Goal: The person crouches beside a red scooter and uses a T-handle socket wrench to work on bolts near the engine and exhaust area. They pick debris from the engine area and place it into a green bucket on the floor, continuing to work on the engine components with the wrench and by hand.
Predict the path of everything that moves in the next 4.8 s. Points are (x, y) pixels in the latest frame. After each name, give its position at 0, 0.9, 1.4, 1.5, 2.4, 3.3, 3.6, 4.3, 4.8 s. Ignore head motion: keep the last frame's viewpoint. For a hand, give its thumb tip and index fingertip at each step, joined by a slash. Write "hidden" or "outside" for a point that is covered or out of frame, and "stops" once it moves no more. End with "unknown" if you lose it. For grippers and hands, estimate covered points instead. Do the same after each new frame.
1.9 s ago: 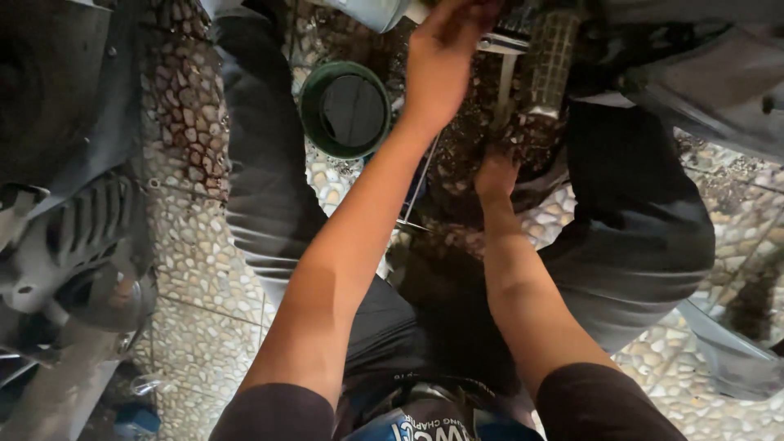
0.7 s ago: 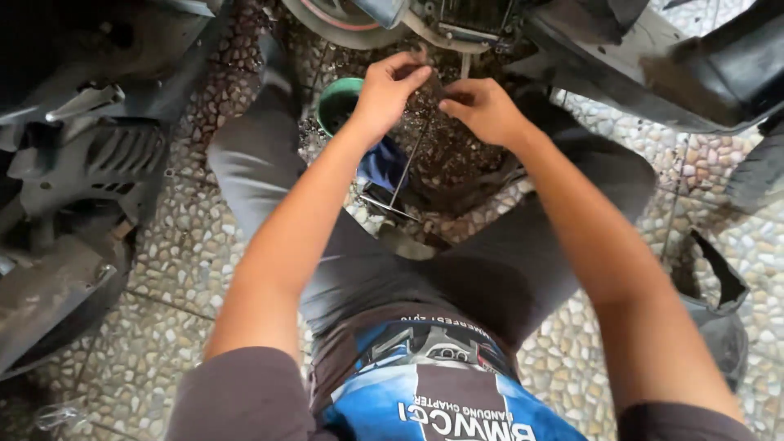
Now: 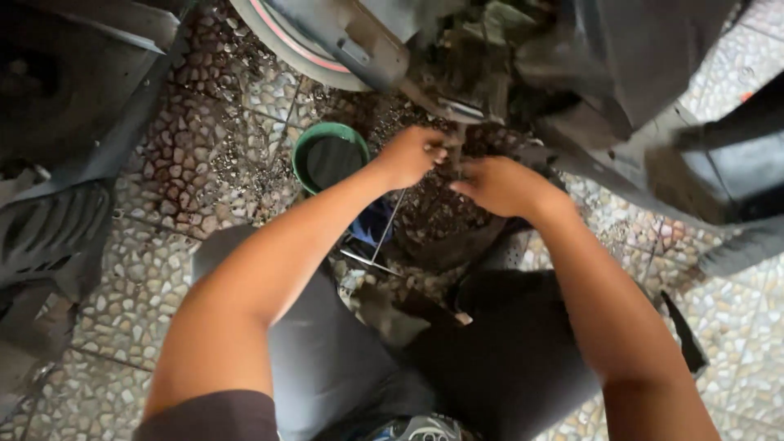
small dark metal wrench: (451, 154) hidden hidden hidden (432, 133) (441, 141) hidden hidden hidden
left hand: (445, 149)/(450, 140) (424, 149)/(443, 133) (423, 134)/(432, 127) (421, 132)/(433, 123) (432, 133)/(435, 126) (448, 142)/(445, 136) (422, 144)/(433, 132) (423, 145)/(437, 127) (419, 145)/(434, 125)
right hand: (454, 187)/(460, 178) (533, 131)/(504, 136) (527, 154)/(520, 148) (529, 153)/(522, 147) (513, 129)/(497, 129) (514, 127)/(500, 128) stops

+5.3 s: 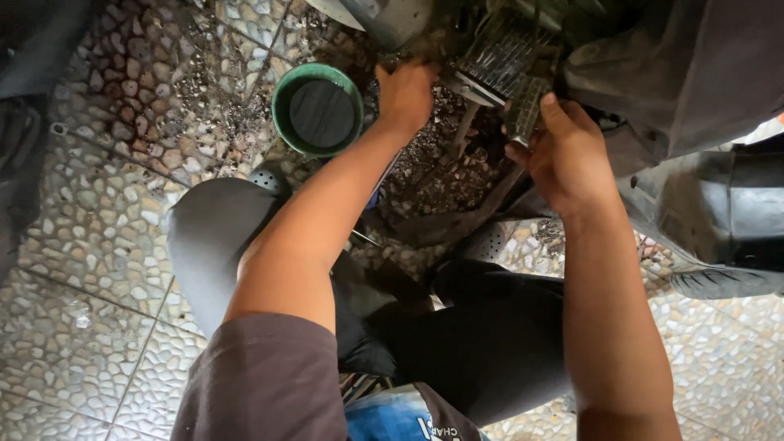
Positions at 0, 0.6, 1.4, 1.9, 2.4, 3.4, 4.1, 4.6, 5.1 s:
left hand: (418, 85)/(439, 68) (442, 87)/(445, 80) (442, 97)/(449, 94) (462, 93)/(456, 86) (454, 98)/(466, 81) (448, 95)/(459, 82) (445, 87)/(454, 81) (439, 96)/(452, 76) (452, 85)/(455, 78)
right hand: (551, 94)/(530, 94) (563, 93)/(542, 92) (574, 91)/(554, 91) stops

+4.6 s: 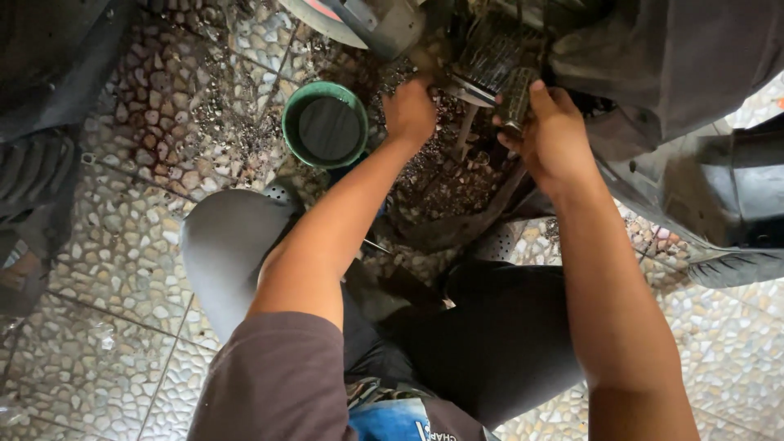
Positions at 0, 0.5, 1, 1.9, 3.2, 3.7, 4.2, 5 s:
left hand: (423, 99)/(433, 80) (434, 88)/(437, 81) (438, 94)/(439, 86) (447, 94)/(443, 89) (439, 92)/(440, 82) (438, 86)/(438, 82) (455, 99)/(450, 97) (432, 125)/(434, 107)

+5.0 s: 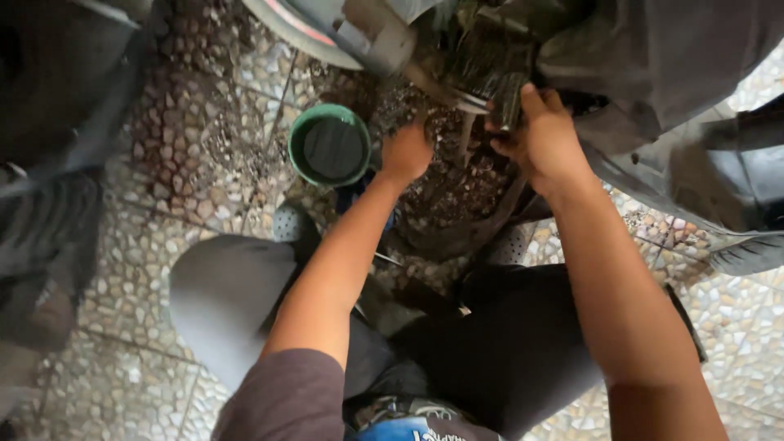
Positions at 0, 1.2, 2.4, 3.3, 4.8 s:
left hand: (426, 136)/(426, 119) (427, 117)/(425, 115) (422, 124)/(425, 116) (431, 125)/(431, 122) (412, 127)/(417, 110)
right hand: (528, 86)/(515, 89) (509, 101)/(508, 106) (507, 103)/(506, 108) (502, 99)/(508, 104) (501, 102)/(505, 110)

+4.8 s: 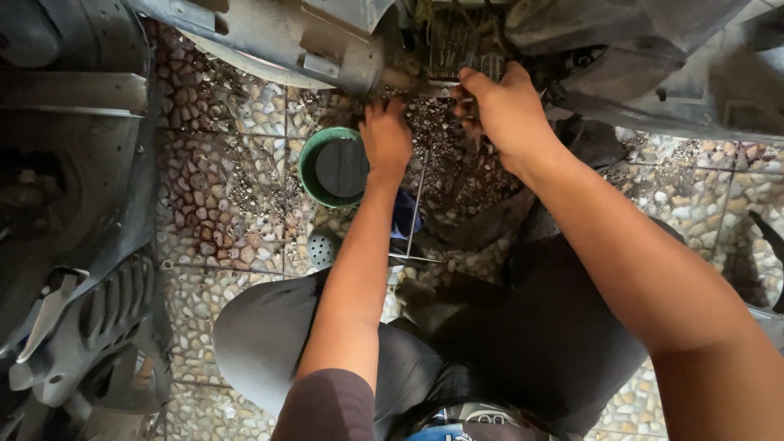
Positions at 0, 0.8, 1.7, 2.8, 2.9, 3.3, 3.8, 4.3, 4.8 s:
left hand: (399, 119)/(399, 101) (437, 118)/(440, 125) (406, 127)/(405, 108) (412, 121)/(414, 119) (411, 124)/(411, 116) (409, 129)/(406, 113) (412, 127)/(410, 113) (436, 122)/(441, 122) (409, 120)/(410, 115)

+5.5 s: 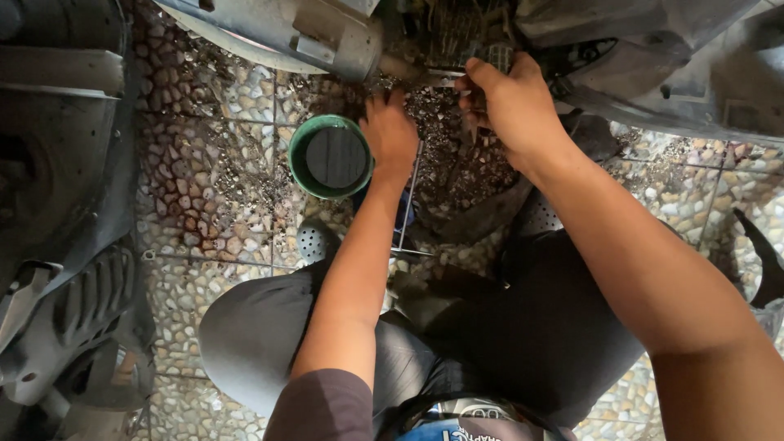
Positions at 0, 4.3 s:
left hand: (404, 116)/(398, 90) (255, 42)/(265, 46)

